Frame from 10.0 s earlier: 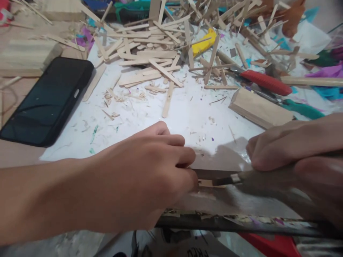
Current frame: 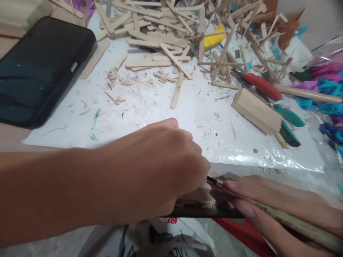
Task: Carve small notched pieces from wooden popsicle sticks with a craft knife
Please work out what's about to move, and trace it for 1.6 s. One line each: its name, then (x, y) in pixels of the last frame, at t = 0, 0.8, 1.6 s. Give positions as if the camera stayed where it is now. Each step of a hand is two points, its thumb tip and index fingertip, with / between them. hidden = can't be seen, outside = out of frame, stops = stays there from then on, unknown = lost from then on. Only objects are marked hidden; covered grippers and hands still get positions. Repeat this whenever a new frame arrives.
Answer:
craft knife with olive wooden handle: hidden (287, 202) (287, 214)

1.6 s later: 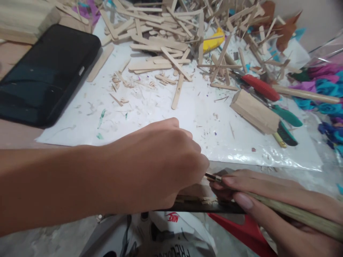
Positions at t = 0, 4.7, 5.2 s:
left hand: (184, 168)/(173, 184) (225, 114)/(227, 116) (222, 115)/(219, 122)

